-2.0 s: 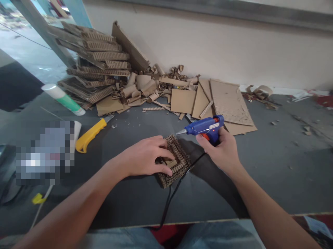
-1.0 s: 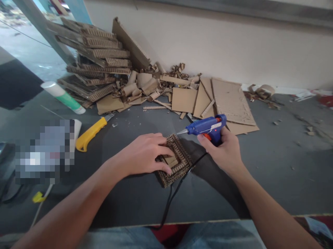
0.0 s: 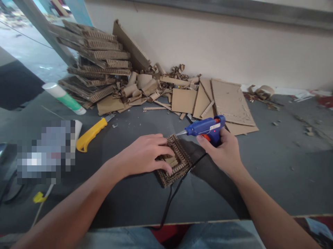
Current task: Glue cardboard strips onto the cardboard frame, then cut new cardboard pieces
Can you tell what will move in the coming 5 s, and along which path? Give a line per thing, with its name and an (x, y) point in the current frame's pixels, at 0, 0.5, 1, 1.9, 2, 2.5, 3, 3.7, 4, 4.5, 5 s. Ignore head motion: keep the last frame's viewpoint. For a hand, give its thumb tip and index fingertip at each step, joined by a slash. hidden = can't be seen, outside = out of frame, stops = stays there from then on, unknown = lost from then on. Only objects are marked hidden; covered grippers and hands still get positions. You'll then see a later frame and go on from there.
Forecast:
blue hot glue gun: (207, 128) (207, 128) (207, 128) (207, 128) (207, 128) (208, 128) (209, 127) (198, 128) (199, 127) (200, 127) (204, 125)
layered square cardboard frame: (171, 161) (171, 161) (171, 161) (171, 161) (171, 161) (171, 161) (170, 161) (173, 155) stops
left hand: (173, 169)/(173, 157) (169, 155)/(173, 157) (170, 155)/(171, 156) (169, 155)/(172, 159) (169, 155)/(172, 159) (169, 152)/(172, 156) (167, 145)/(162, 138) (163, 139)/(160, 137) (165, 141)/(165, 136) (164, 142)/(162, 139) (162, 141)/(163, 137)
right hand: (199, 137)/(202, 134) (199, 136)/(202, 133) (199, 136)/(202, 134) (199, 136)/(202, 132) (199, 137)/(202, 133) (199, 137)/(203, 133) (200, 134)/(203, 133) (192, 136)/(198, 140) (192, 135)/(196, 138) (194, 134)/(194, 136) (200, 130)/(193, 133)

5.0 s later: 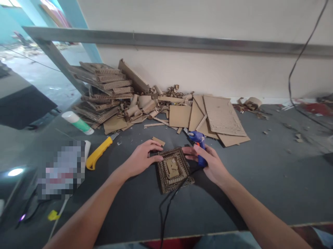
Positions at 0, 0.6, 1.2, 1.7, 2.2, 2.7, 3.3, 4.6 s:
blue hot glue gun: (198, 140) (202, 143) (195, 144) (198, 138) (193, 120) (181, 120) (182, 120) (190, 109)
layered square cardboard frame: (173, 169) (172, 164) stops
short corrugated cardboard strip: (159, 141) (159, 141) (159, 141) (161, 140) (167, 129) (166, 128) (167, 127) hidden
left hand: (163, 156)/(164, 151) (161, 152)/(160, 151) (154, 142)/(157, 136) (160, 139)/(160, 142) (169, 129)/(169, 131) (164, 128)/(166, 128) (166, 129)/(168, 129) (163, 131)/(162, 134)
right hand: (194, 145)/(190, 147) (199, 143)/(195, 147) (188, 149)/(192, 153) (187, 148)/(195, 151) (175, 129)/(177, 135) (171, 133)/(174, 134) (171, 131)/(175, 132) (177, 118)/(181, 121)

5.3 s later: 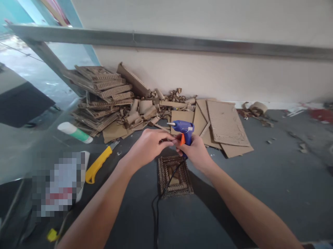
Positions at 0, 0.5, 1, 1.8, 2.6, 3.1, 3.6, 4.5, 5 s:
blue hot glue gun: (184, 129) (195, 136) (198, 146) (199, 145) (198, 145) (198, 145) (198, 145) hidden hidden
short corrugated cardboard strip: (172, 141) (152, 152) (152, 152) hidden hidden hidden hidden hidden hidden
tiny cardboard piece: hidden (163, 139) (164, 145) (171, 146) (171, 147) (170, 146) (171, 146) (172, 158) (173, 160)
left hand: (172, 141)/(175, 141) (162, 140)/(164, 141) (164, 143)/(164, 147) (171, 147)/(169, 149) (171, 148)/(168, 149) (169, 146)/(167, 147) (170, 148)/(167, 148) (169, 156)/(172, 160) (170, 157)/(173, 162)
right hand: (170, 141)/(175, 140) (188, 145)/(195, 150) (190, 153)/(202, 159) (195, 152)/(202, 158) stops

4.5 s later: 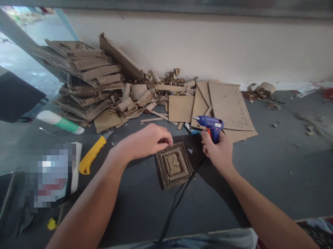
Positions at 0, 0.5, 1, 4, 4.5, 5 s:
blue hot glue gun: hidden hidden (210, 123) hidden (209, 142) (206, 141)
short corrugated cardboard strip: hidden hidden hidden (155, 143) (179, 144) (181, 145)
left hand: (167, 144)/(170, 149) (167, 146)/(171, 150) (169, 147)/(172, 153) (153, 143)/(151, 143) (177, 144)/(180, 146) (181, 147)/(183, 149)

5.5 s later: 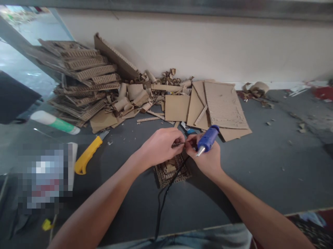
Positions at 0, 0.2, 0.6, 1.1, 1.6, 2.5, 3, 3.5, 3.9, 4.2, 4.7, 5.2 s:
blue hot glue gun: (208, 140) (209, 137) (210, 134) (205, 138) (214, 130) (208, 155) (207, 153) (197, 148) (195, 142) (204, 125) (198, 127) (198, 127)
short corrugated cardboard strip: (180, 144) (182, 143) (182, 139) (181, 142) (192, 139) (174, 141) (182, 143) (180, 145) hidden hidden hidden hidden
left hand: (180, 145)/(181, 146) (180, 144)/(183, 145) (182, 140)/(182, 142) (181, 143)/(180, 144) (183, 146)/(182, 148) (170, 141)/(171, 143) (183, 145)/(184, 147) (178, 146)/(178, 148) (172, 145)/(172, 149) (168, 135)/(168, 136) (173, 132)/(169, 133) (170, 130)/(166, 133)
right hand: (185, 148)/(193, 143) (186, 145)/(197, 143) (186, 142)/(199, 143) (185, 146)/(192, 143) (184, 144)/(198, 144) (184, 145)/(196, 149) (184, 148)/(196, 149) (181, 152)/(187, 147) (184, 148)/(190, 144) (189, 139)/(200, 136) (193, 136)/(202, 140) (194, 137)/(202, 140)

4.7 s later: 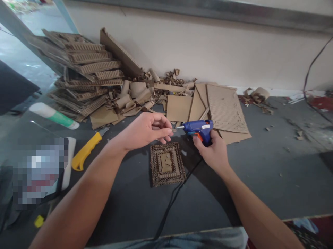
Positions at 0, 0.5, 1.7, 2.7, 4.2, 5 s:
tiny cardboard piece: (174, 131) (171, 129) (170, 128) (173, 143) hidden hidden
left hand: (175, 132)/(171, 132) (172, 129)/(167, 133) (171, 130)/(166, 133) (172, 143)/(170, 146) (174, 161)/(174, 167) (176, 161)/(176, 166)

